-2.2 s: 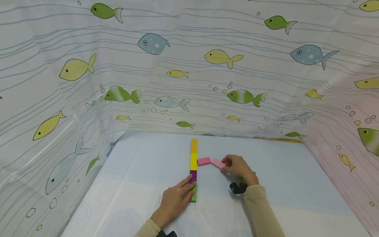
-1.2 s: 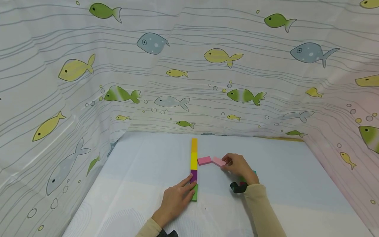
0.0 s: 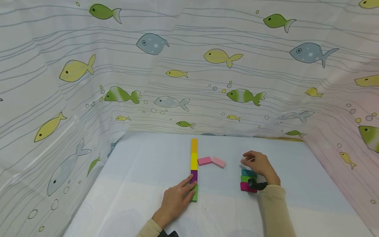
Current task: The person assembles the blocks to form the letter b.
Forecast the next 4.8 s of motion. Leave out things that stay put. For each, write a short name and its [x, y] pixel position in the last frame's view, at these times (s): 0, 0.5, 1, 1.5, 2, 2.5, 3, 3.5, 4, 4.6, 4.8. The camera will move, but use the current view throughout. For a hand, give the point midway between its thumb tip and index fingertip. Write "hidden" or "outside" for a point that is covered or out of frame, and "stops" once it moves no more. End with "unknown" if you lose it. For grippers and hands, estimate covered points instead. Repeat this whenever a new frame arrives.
teal block: [249, 172] [249, 172] [248, 172] [245, 175] [236, 176] [232, 177] [229, 177] [228, 175] stops
right hand: [240, 160] [250, 172] [250, 174] [246, 176] [237, 177] [230, 179] [227, 179] [226, 177] [225, 175] [226, 175] [231, 178]

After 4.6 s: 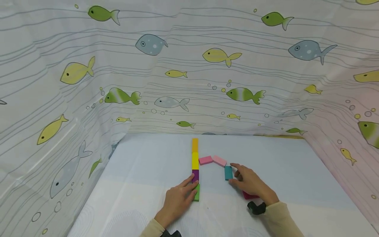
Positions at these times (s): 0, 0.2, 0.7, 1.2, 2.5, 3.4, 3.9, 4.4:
green block: hidden hidden [249, 186] [242, 188] [225, 198] [209, 194] stops
right hand: [227, 174] [233, 177] [248, 188] [245, 191] [226, 200] [209, 197] stops

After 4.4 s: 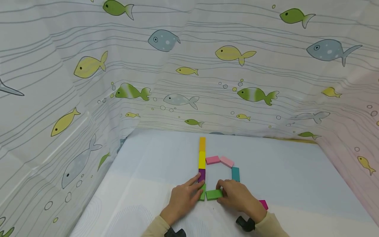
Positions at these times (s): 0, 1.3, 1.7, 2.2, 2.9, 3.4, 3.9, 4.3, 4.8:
magenta block: [264, 204] [264, 204] [264, 204] [258, 207] [251, 203] [237, 196] [232, 191] stops
right hand: [213, 198] [222, 196] [250, 193] [252, 205] [246, 208] [233, 200] [228, 194] [235, 195] [231, 199]

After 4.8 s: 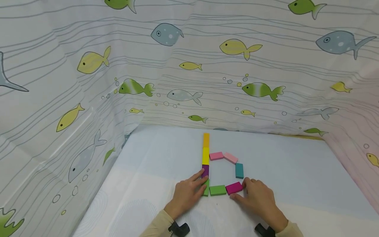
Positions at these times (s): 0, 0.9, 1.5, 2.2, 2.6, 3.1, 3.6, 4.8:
right hand: [234, 195] [234, 189] [232, 188] [219, 192] [219, 191] [219, 190] [242, 169] [240, 172]

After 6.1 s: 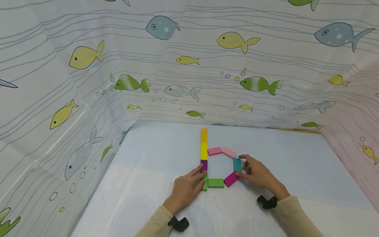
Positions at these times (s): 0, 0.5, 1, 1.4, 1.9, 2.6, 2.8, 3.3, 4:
right hand: [235, 167] [233, 169] [231, 168] [220, 182] [239, 166] [261, 158] stops

